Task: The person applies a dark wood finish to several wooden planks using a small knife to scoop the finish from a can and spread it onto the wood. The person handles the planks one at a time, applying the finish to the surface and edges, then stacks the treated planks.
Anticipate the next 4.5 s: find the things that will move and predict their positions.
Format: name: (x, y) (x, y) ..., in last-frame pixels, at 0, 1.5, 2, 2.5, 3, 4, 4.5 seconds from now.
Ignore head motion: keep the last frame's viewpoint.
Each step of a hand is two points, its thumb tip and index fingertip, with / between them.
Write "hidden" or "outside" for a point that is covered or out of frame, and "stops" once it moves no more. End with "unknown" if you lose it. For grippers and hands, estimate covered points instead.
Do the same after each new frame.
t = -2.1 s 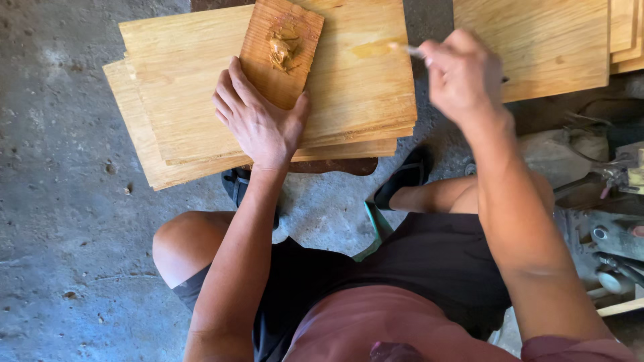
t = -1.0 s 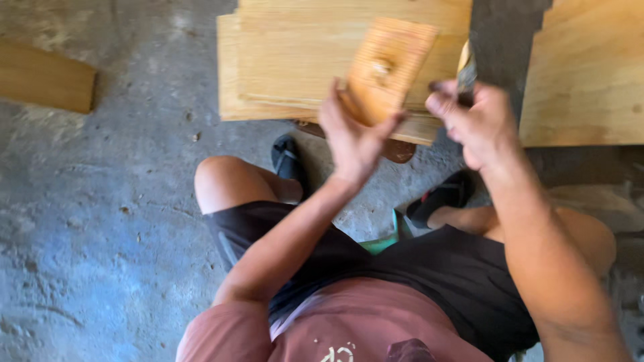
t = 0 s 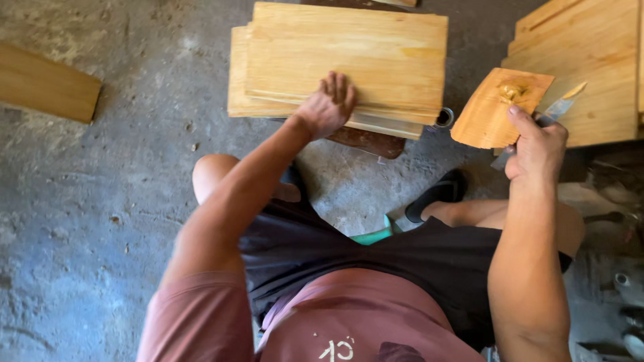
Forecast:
small wooden palette with a blob of filler: (501, 108) (542, 92) (546, 88) (540, 85) (526, 87) (331, 149) (343, 147)
small knife with a dark handle: (545, 119) (581, 121) (588, 113) (582, 109) (570, 112) (418, 156) (379, 151)
light wooden plank with a dark grain streak: (347, 61) (348, 44) (328, 50) (315, 54) (324, 86) (343, 137) (343, 137)
left hand: (342, 106)/(348, 83) (288, 56)/(277, 66) unknown
right hand: (513, 109)/(519, 109) (565, 100)/(563, 88) (569, 91)/(566, 95) (561, 85)/(557, 87) (547, 91)/(544, 94) (412, 161)/(417, 147) (381, 165)/(379, 146)

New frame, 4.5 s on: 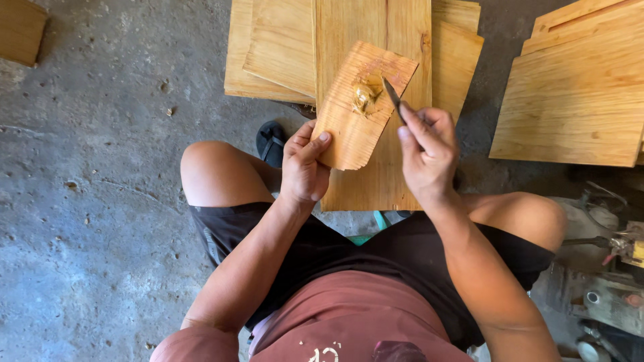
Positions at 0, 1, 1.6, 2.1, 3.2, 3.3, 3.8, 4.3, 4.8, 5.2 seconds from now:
small wooden palette with a blob of filler: (361, 105) (354, 101) (358, 101) (268, 17) (287, 28) (292, 30) (294, 28) (294, 24) stops
small knife with a dark handle: (402, 113) (445, 129) (418, 142) (454, 94) (446, 62) (440, 58) (431, 53) (419, 81) (393, 21) (386, 12)
left hand: (324, 134)/(330, 119) (315, 128)/(318, 110) (322, 127)/(324, 109) (246, 19)/(250, 8) (269, 19)/(272, 18) (275, 19)/(276, 22) (275, 27)/(277, 21) (273, 26)/(279, 25) (271, 31)/(275, 26) (273, 30)/(276, 21)
right hand: (401, 129)/(404, 107) (448, 135)/(452, 127) (420, 146)/(418, 128) (457, 95)/(454, 87) (457, 71)/(440, 72) (453, 61)/(436, 63) (440, 58)/(427, 55) (425, 82)/(414, 74) (404, 29)/(392, 9) (398, 21)/(388, 10)

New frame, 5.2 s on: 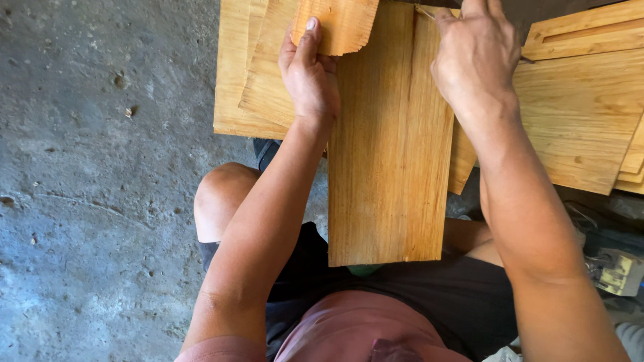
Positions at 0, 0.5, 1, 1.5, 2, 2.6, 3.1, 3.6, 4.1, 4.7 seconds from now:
small wooden palette with a blob of filler: (336, 18) (335, 21) (335, 22) (335, 25) (335, 27) (337, 35) stops
small knife with a dark handle: (445, 24) (442, 26) (450, 27) (445, 32) (451, 29) (443, 53) (445, 39) (435, 53) (437, 61) (460, 36)
left hand: (310, 24)/(313, 11) (312, 23)/(314, 12) (312, 21)/(316, 14) (312, 22)/(316, 13) (312, 20)/(318, 12) (314, 27)/(319, 29) (312, 25)/(318, 18) (313, 25)/(318, 23) stops
right hand: (457, 37)/(447, 22) (452, 33)/(443, 15) (463, 41)/(450, 27) (457, 41)/(443, 27) (459, 41)/(451, 22) (454, 61)/(439, 54) (459, 47)/(445, 34) (451, 58)/(436, 46) (451, 63)/(433, 63) (469, 51)/(451, 36)

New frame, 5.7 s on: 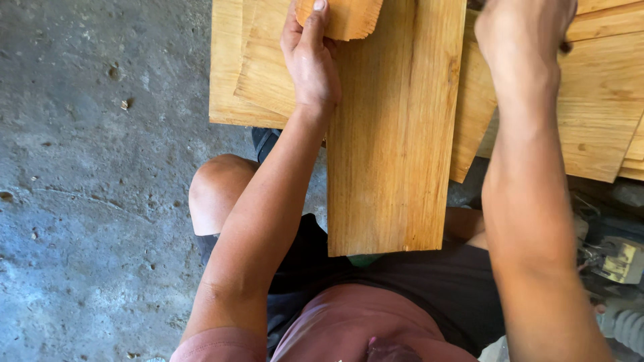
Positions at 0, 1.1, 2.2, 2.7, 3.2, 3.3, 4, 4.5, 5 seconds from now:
small wooden palette with a blob of filler: (340, 13) (326, 17) (326, 23) (327, 23) (331, 24) (332, 22) (333, 24) (332, 23) (331, 19)
small knife with a dark handle: (563, 45) (429, 73) (445, 83) (466, 44) (454, 53) (448, 38) (442, 94) (438, 77) (454, 55)
left hand: (318, 5)/(324, 4) (290, 14)/(298, 8) (299, 8)/(303, 14) (301, 10)/(306, 16) (303, 8)/(307, 8) (304, 9)/(310, 2) (308, 11)/(313, 20) (307, 12)/(313, 10) (305, 10)/(315, 2)
right hand: (501, 7)/(491, 4) (429, 86)/(430, 69) (450, 88)/(438, 92) (474, 65)/(459, 61) (470, 63)/(450, 64) (462, 51)/(443, 51) (452, 92)/(439, 95) (457, 68)/(435, 71) (465, 65)/(453, 62)

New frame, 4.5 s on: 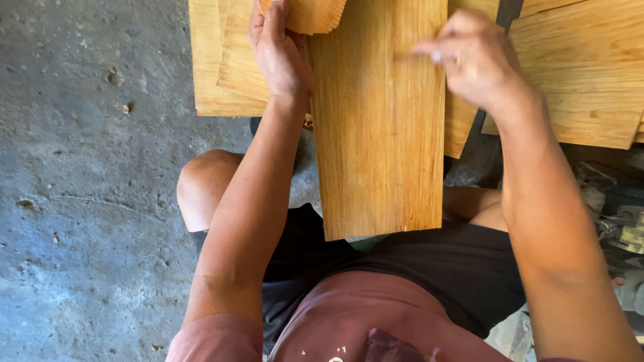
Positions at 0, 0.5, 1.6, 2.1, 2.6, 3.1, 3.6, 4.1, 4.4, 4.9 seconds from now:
small wooden palette with a blob of filler: (306, 11) (304, 7) (307, 8) (305, 8) (304, 9) (317, 33) (314, 50) (310, 66) (303, 56) (387, 68)
small knife with a dark handle: (421, 54) (434, 30) (433, 7) (431, 40) (428, 71) (425, 101) (440, 166) (481, 162) (481, 158) (499, 102)
light wooden plank with a dark grain streak: (379, 95) (379, 95) (379, 95) (379, 95) (379, 95) (379, 95) (379, 95) (379, 95) (414, 107) (452, 75)
left hand: (280, 3)/(285, 1) (277, 1)/outside outside/(286, 6) outside/(285, 4) (275, 2)/(285, 1) (280, 13)/(283, 34) unknown
right hand: (439, 43)/(417, 49) (446, 39)/(434, 38) (452, 1)/outside unknown

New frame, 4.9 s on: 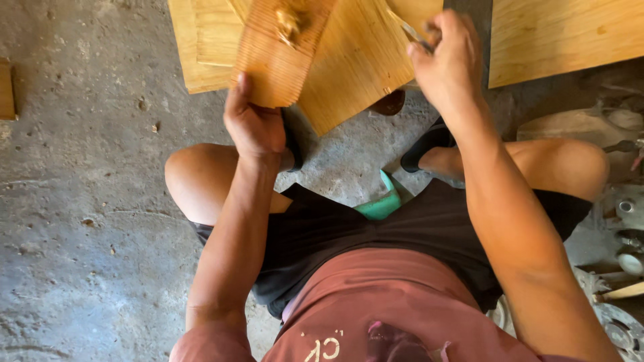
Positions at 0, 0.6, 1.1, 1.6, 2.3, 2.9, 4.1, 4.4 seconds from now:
small wooden palette with a blob of filler: (285, 42) (303, 57) (291, 61) (293, 67) (296, 66) (308, 56) (357, 38) (355, 57)
small knife with a dark handle: (420, 41) (399, 106) (397, 114) (410, 96) (400, 93) (402, 103) (411, 66) (447, 84)
light wooden plank with a dark grain streak: (337, 28) (329, 44) stops
left hand: (239, 79)/(247, 57) (273, 77)/(274, 71) (265, 77)/(267, 68) (267, 79)/(269, 69) (269, 78)/(271, 68) (291, 82)/(283, 64) (318, 85)/(313, 57) (316, 97)/(303, 66)
right hand: (416, 46)/(434, 28) (400, 114)/(398, 93) (401, 124)/(396, 105) (410, 101)/(399, 91) (410, 110)/(397, 87) (407, 109)/(402, 96) (412, 70)/(419, 75) (452, 93)/(452, 78)

